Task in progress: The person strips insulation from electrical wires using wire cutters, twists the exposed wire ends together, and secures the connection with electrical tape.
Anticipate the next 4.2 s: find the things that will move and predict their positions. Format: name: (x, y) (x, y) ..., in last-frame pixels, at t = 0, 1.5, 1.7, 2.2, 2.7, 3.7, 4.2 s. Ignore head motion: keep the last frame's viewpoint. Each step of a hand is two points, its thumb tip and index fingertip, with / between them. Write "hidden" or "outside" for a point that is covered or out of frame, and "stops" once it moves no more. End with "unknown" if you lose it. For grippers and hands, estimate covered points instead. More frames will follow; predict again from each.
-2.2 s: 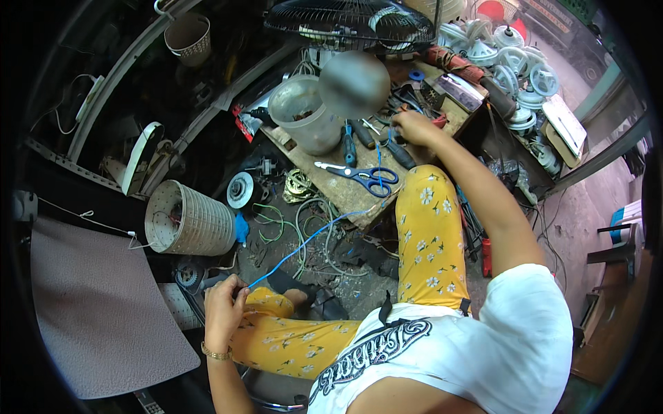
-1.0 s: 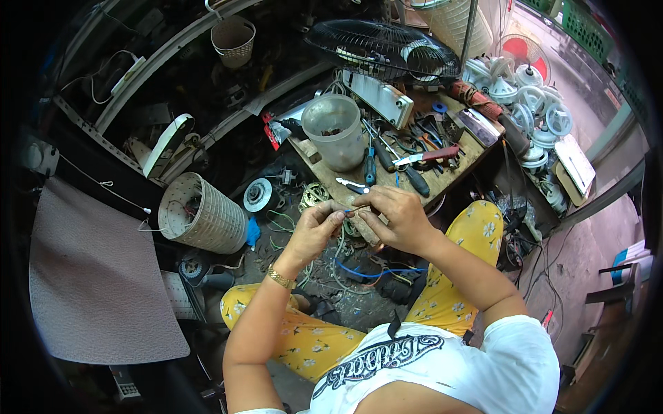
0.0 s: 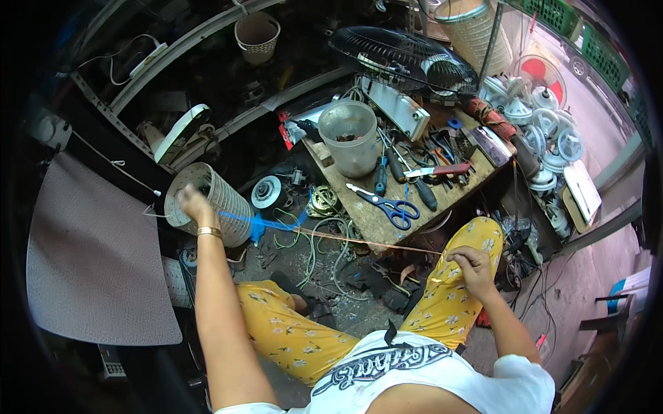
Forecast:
blue wire insulation: (264, 223) (298, 253) (307, 257) (343, 273) stops
bare copper wire: (373, 244) (405, 297) (414, 284) (446, 233) (416, 157) (421, 169) (424, 177)
left hand: (205, 176)/(208, 176) (214, 217)/(224, 219) (180, 213)/(187, 217) (351, 244)/(345, 193) (346, 192)/(346, 211) (383, 219)/(383, 233) (373, 221)/(371, 238)
right hand: (447, 253)/(443, 254) (502, 321)/(508, 322) (585, 293)/(586, 296) (453, 249)/(454, 266) (461, 136)/(452, 159) (452, 95)/(434, 111) (494, 90)/(482, 100)

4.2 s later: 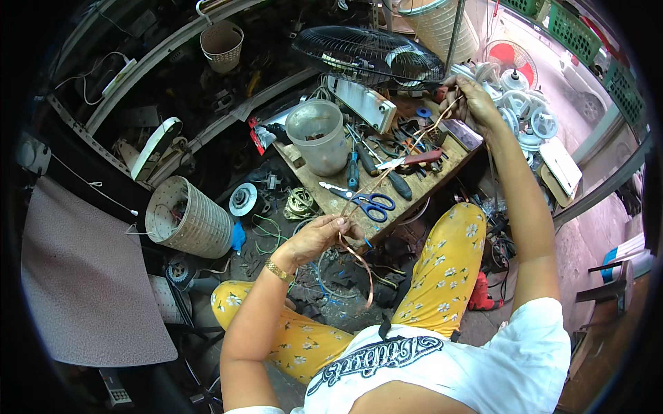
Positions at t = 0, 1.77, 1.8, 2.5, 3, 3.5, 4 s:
bare copper wire: (394, 167) (428, 205) (427, 205) (407, 218) (407, 192) (400, 244) (389, 191)
left hand: (346, 215)/(347, 232) (337, 232)/(336, 243) (336, 230)/(334, 241) (340, 222)/(332, 232) (339, 202)/(331, 208) (383, 278)/(377, 294) (381, 224)/(395, 218)
right hand: (458, 75)/(446, 85) (522, 166)/(519, 166) (517, 170)/(515, 171) (463, 228)/(464, 229) (477, 193)/(481, 193) (464, 248)/(463, 248) (405, 219)/(409, 219)

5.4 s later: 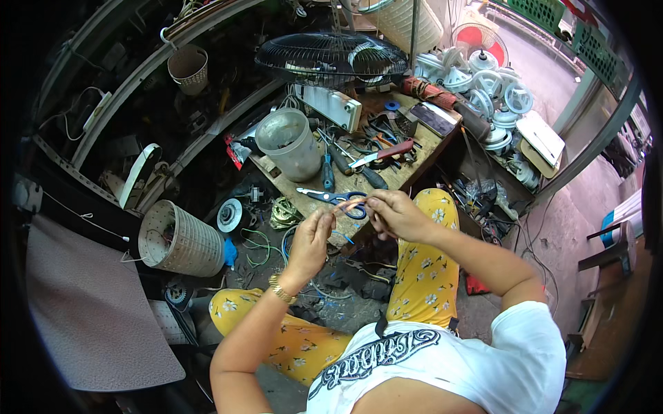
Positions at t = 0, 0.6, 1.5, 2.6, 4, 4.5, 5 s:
bare copper wire: (350, 203) (319, 208) (327, 215) (308, 215) (308, 210) (298, 211) (315, 237)
left hand: (332, 216)/(332, 226) (319, 211)/(325, 203) (321, 215)/(330, 233) (302, 215)/(297, 211) (294, 218)/(298, 209) (301, 215)/(292, 226) (304, 233)/(306, 229)
right hand: (367, 208)/(369, 220) (324, 219)/(319, 210) (335, 214)/(337, 204) (311, 201)/(320, 218) (313, 204)/(324, 209) (323, 211)/(301, 208) (317, 228)/(319, 240)

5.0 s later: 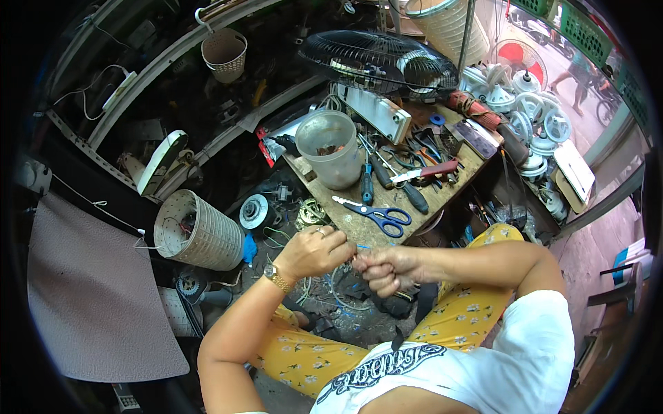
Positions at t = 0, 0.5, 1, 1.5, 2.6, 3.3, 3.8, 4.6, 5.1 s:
blue-handled scissors: (375, 214) (375, 214) (375, 214) (375, 214) (375, 214) (372, 206) (433, 276) (363, 294) (369, 276)
bare copper wire: (354, 258) (350, 236) (363, 239) hidden hidden hidden hidden hidden hidden
green-yellow wire: hidden hidden hidden hidden hidden (293, 225) (335, 229) (322, 268) (309, 266)
left hand: (341, 250)/(344, 246) (345, 231)/(344, 251) (343, 228)/(350, 222) (307, 126)/(306, 121) (319, 266)/(312, 257) (295, 232)/(302, 227) (327, 253)/(334, 244) (311, 283)/(321, 282) (306, 277)/(313, 273)
right hand: (359, 249)/(360, 263) (382, 238)/(357, 232) (372, 233)/(374, 250) (419, 153)/(414, 143) (435, 197)/(430, 187) (399, 226)/(394, 212) (408, 299)/(395, 273) (360, 305)/(355, 297) (381, 284)/(381, 264)

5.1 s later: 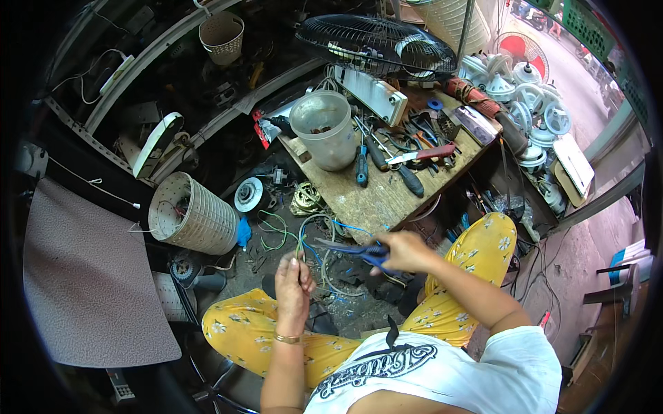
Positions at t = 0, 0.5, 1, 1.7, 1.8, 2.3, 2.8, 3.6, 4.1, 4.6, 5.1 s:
blue-handled scissors: (357, 250) (366, 180) stops
red-handled knife: (422, 154) (404, 159) (372, 163) (386, 138) (374, 151) (326, 165) (341, 145) (327, 168) (346, 141) (319, 177) (326, 171)
green-yellow wire: (300, 246) (298, 183) (338, 173) (333, 142) (330, 138) (346, 147) (349, 151) (348, 149) (349, 164) (340, 158) (345, 161)
left hand: (297, 257)/(304, 253) (295, 181)/(300, 180) (331, 181)/(335, 182) (325, 171)/(325, 173) (322, 171)/(322, 173) (332, 182)/(334, 180) (336, 188)/(337, 188) (335, 189)/(337, 184) (336, 199)/(332, 203) (327, 195)/(325, 194) (333, 201)/(334, 196)
right hand: (374, 267)/(375, 247) (415, 155)/(410, 149) (343, 165)/(343, 163) (369, 120)/(367, 124) (363, 138)/(359, 146) (335, 176)/(330, 169) (345, 159)/(344, 157) (339, 177)/(338, 177) (351, 152)/(346, 149) (332, 186)/(330, 184) (338, 182)/(336, 180)

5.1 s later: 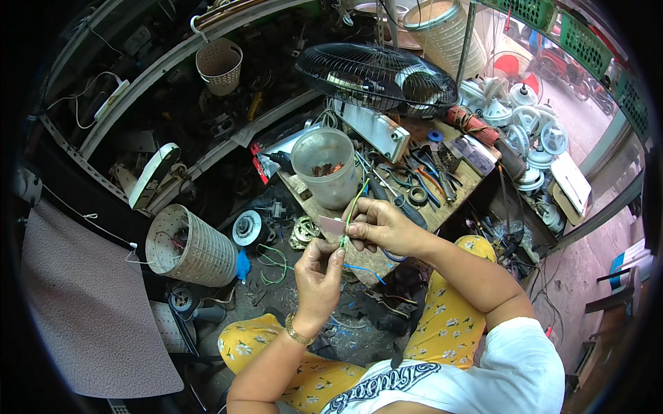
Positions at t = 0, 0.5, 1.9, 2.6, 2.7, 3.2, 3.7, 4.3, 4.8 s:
red-handled knife: (337, 227) (332, 236) (345, 220) (360, 214) (360, 216) (394, 203) (367, 225) (345, 235) (337, 237)
green-yellow wire: (352, 208) (350, 206) (354, 222) (357, 239) (357, 242) (350, 239) (344, 259) (352, 274) (352, 273)
left hand: (340, 249)/(341, 244) (341, 246)/(341, 243) (343, 258)/(340, 263) (341, 276)/(340, 279) (341, 279)/(338, 283) (329, 266)/(328, 268) (343, 249)/(350, 247) (338, 243)/(341, 238) (345, 247)/(344, 242)
right hand: (346, 231)/(343, 228) (342, 236)/(343, 235) (354, 220)/(352, 222) (371, 216)/(370, 217) (379, 201)/(376, 205) (373, 214)/(372, 195) (355, 240)/(362, 232) (350, 242)/(350, 214) (344, 245)/(343, 224)

